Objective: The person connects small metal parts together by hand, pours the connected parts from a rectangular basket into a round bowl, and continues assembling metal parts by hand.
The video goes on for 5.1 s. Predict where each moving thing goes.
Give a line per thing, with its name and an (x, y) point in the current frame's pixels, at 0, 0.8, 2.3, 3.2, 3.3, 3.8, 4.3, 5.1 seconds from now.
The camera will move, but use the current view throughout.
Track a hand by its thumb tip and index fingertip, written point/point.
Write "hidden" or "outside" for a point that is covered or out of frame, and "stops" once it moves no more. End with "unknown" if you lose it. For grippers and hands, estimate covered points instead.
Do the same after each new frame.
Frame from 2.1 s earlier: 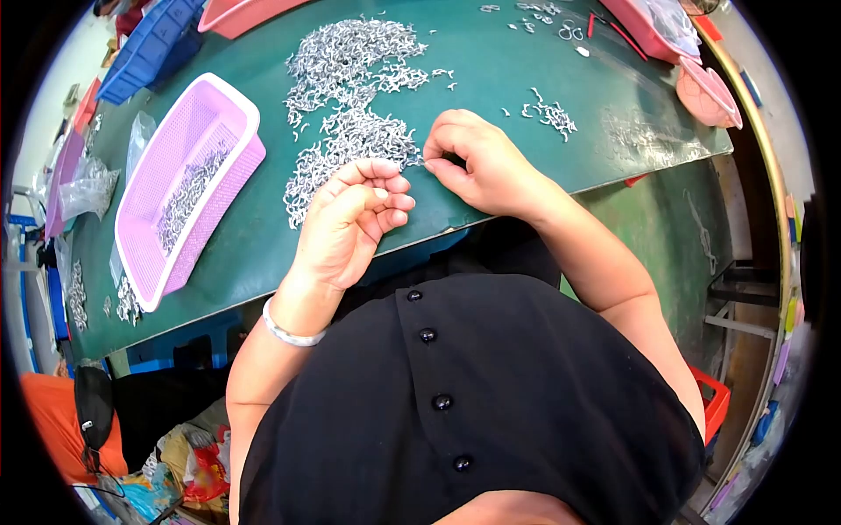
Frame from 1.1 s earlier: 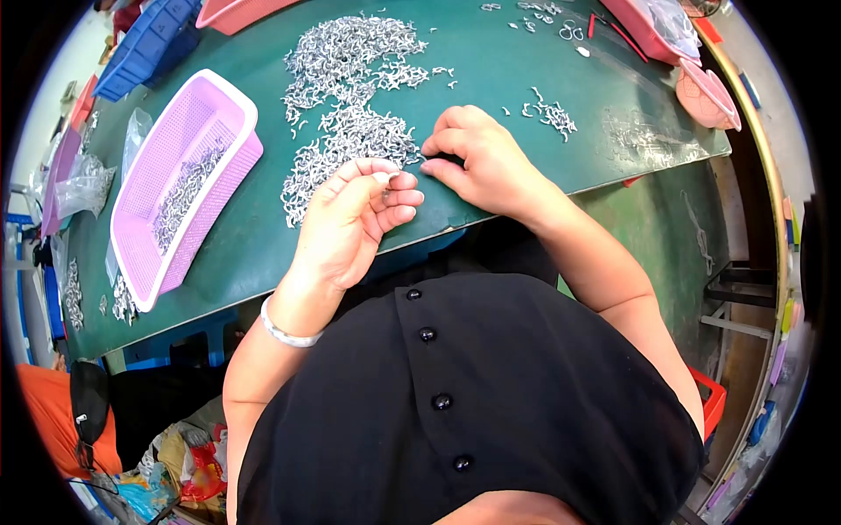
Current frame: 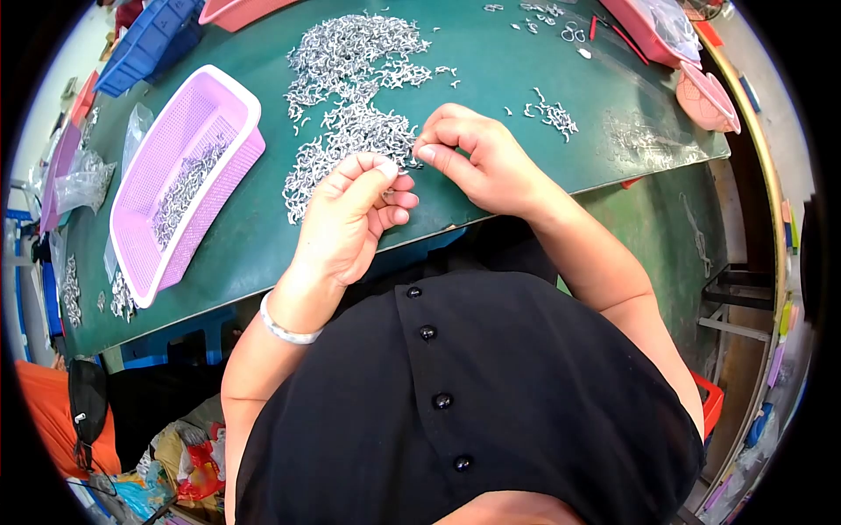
left hand: (386, 168)/(389, 169) (397, 173)/(408, 177) (383, 173)/(393, 179) (390, 174)/(401, 174) (389, 175)/(400, 177) (376, 183)/(387, 177) (377, 172)/(388, 173) (373, 169)/(377, 178)
right hand: (426, 157)/(427, 155) (426, 170)/(423, 160) (428, 163)/(436, 158) (425, 179)/(428, 172) (424, 180)/(427, 171) (423, 152)/(424, 145) stops

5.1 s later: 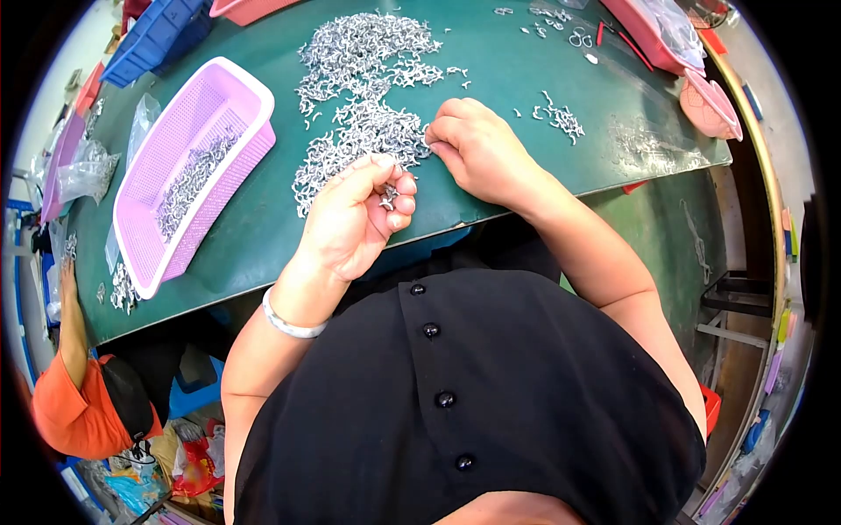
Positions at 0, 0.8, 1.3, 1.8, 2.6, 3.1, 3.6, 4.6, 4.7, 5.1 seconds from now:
bunch of small silver metal parts: (388, 197) (399, 199) (397, 203) (394, 201) (389, 198) (385, 195) (384, 198) (398, 200) (397, 201) (184, 157)
left hand: (386, 164)/(390, 173) (405, 161)/(419, 166) (397, 166)/(410, 174) (392, 180)/(391, 176) (392, 166)/(402, 167) (386, 170)/(400, 165) (387, 170)/(399, 167) (406, 165)/(412, 169) (406, 165)/(409, 169) (170, 134)/(181, 125)
right hand: (437, 146)/(436, 142) (428, 157)/(424, 147) (436, 157)/(437, 148) (436, 155)/(437, 151) (441, 149)/(442, 143) (441, 151)/(442, 149) (436, 156)/(438, 152) (431, 171)/(428, 157) (429, 173)/(425, 158) (441, 157)/(438, 150)

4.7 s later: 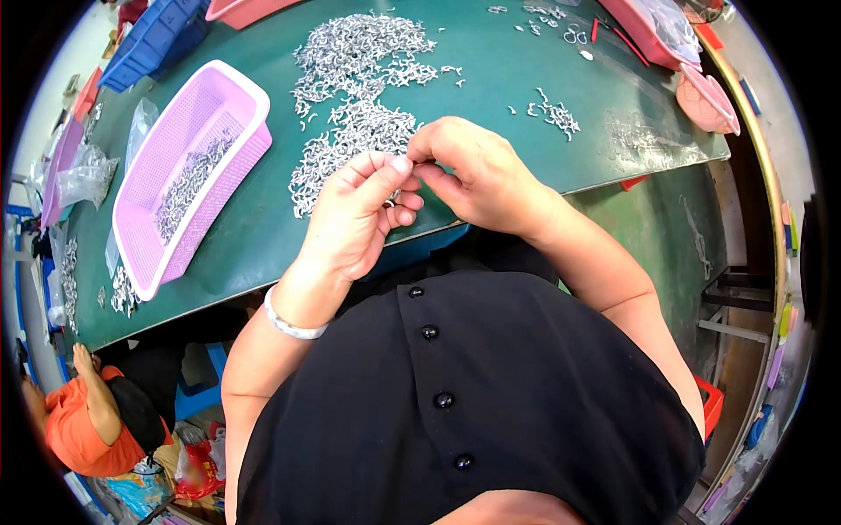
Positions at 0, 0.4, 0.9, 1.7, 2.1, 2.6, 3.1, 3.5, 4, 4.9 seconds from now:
bunch of small silver metal parts: (392, 199) (181, 159) hidden hidden hidden hidden hidden hidden hidden hidden
bunch of small silver metal parts: hidden hidden hidden hidden hidden hidden (356, 198) (350, 198) (353, 177) hidden
left hand: (400, 164)/(403, 168) (166, 137)/(177, 128) (218, 141)/(220, 123) (355, 173)/(364, 177) (357, 183)/(370, 179) (358, 171)/(375, 182) (348, 171)/(365, 181) (346, 166)/(365, 179) (359, 148)/(378, 162) (427, 133)/(431, 147)
right hand: (422, 171)/(418, 156) (435, 155)/(432, 149) (425, 155)/(427, 151) (419, 174)/(416, 166) (413, 175)/(417, 170) (411, 183)/(411, 175) (411, 178)/(415, 177) (411, 161)/(395, 151) (394, 157)/(399, 150) (459, 157)/(458, 137)

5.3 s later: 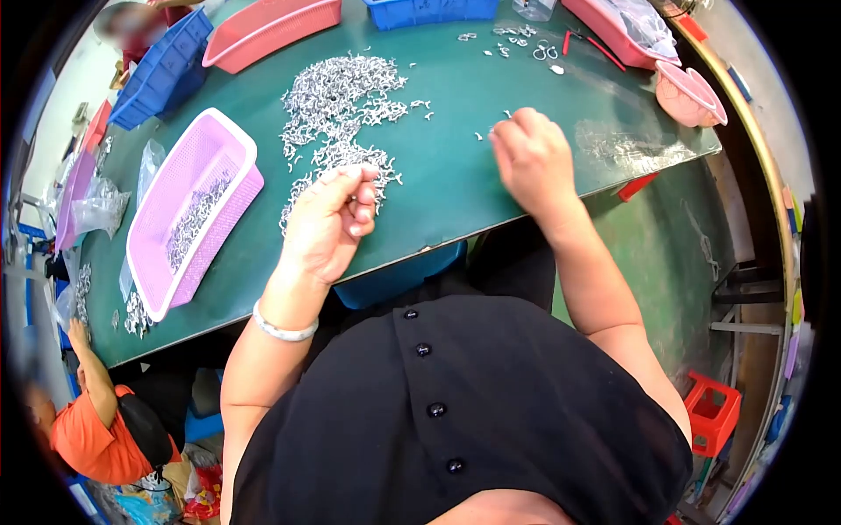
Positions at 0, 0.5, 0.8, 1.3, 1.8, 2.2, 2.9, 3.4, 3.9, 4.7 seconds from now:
bunch of small silver metal parts: hidden hidden hidden hidden hidden (311, 237) hidden hidden hidden (336, 224)
small curved silver metal part: hidden (392, 185) (361, 199) (344, 210) hidden hidden hidden hidden hidden hidden
left hand: (353, 169)/(371, 172) (361, 205)/(370, 199) (354, 211)/(358, 196) (330, 202)/(338, 198) (309, 204)/(320, 205) (302, 221)/(308, 213) (332, 217)/(345, 214) (339, 213)/(344, 219) (334, 213)/(339, 218) (332, 218)/(336, 213)
right hand: (496, 140)/(503, 142) (404, 193)/(388, 144) (376, 205)/(353, 154) (359, 211)/(337, 170) (373, 216)/(371, 211) (381, 218)/(375, 211) (367, 208)/(355, 187) (372, 208)/(360, 189) (376, 221)/(379, 218) (375, 205)/(375, 202)

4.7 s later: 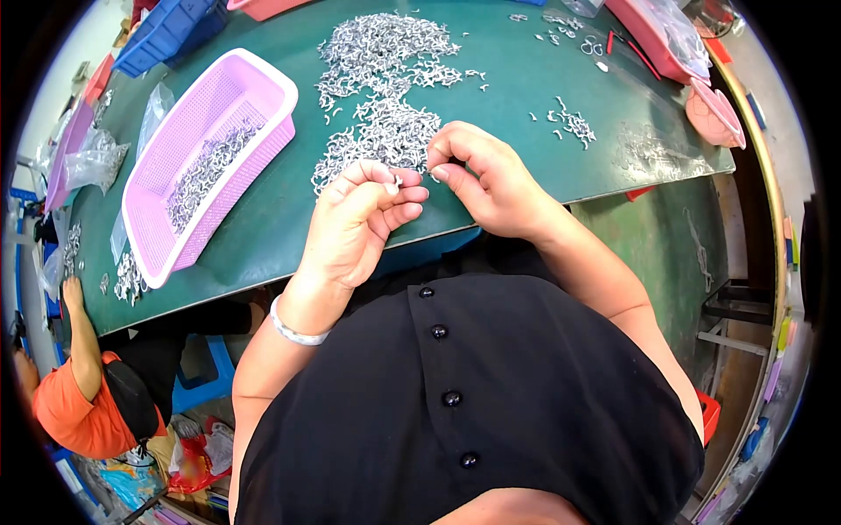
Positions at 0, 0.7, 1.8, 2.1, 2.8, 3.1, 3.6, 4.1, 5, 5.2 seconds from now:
bunch of small silver metal parts: (396, 184) (399, 210) (399, 205) (404, 203) (396, 201) (390, 202) (387, 202) (399, 200) (389, 196) (389, 197)
left hand: (391, 177)/(397, 172) (405, 176)/(416, 184) (398, 182)/(409, 174) (403, 173)/(419, 176) (391, 177)/(405, 175) (390, 176)/(404, 175) (387, 174)/(401, 172) (403, 164)/(417, 172) (386, 175)/(395, 169) (386, 177)/(397, 168)
right hand: (442, 169)/(444, 166) (440, 174)/(442, 164) (444, 176)/(449, 170) (441, 180)/(446, 174) (444, 169)/(444, 165) (438, 164)/(438, 163) (434, 165)/(434, 162) (437, 167)/(432, 150) (443, 161)/(438, 154) (435, 158)/(429, 150)

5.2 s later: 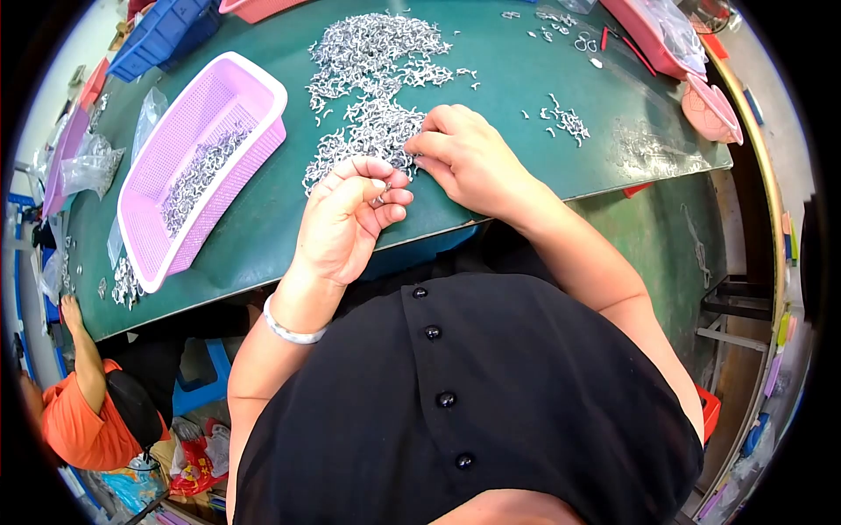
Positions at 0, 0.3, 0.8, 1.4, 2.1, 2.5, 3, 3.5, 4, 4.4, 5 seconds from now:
bunch of small silver metal parts: (378, 198) (377, 200) (386, 204) hidden hidden hidden (391, 209) (388, 207) (390, 208) (395, 211) (397, 205)
left hand: (375, 178)/(386, 169) (376, 175)/(388, 169) (390, 166)/(400, 175) unknown
right hand: (425, 158)/(419, 150) (420, 158)/(416, 151) (415, 173)/(411, 163) (430, 166)/(426, 158) stops

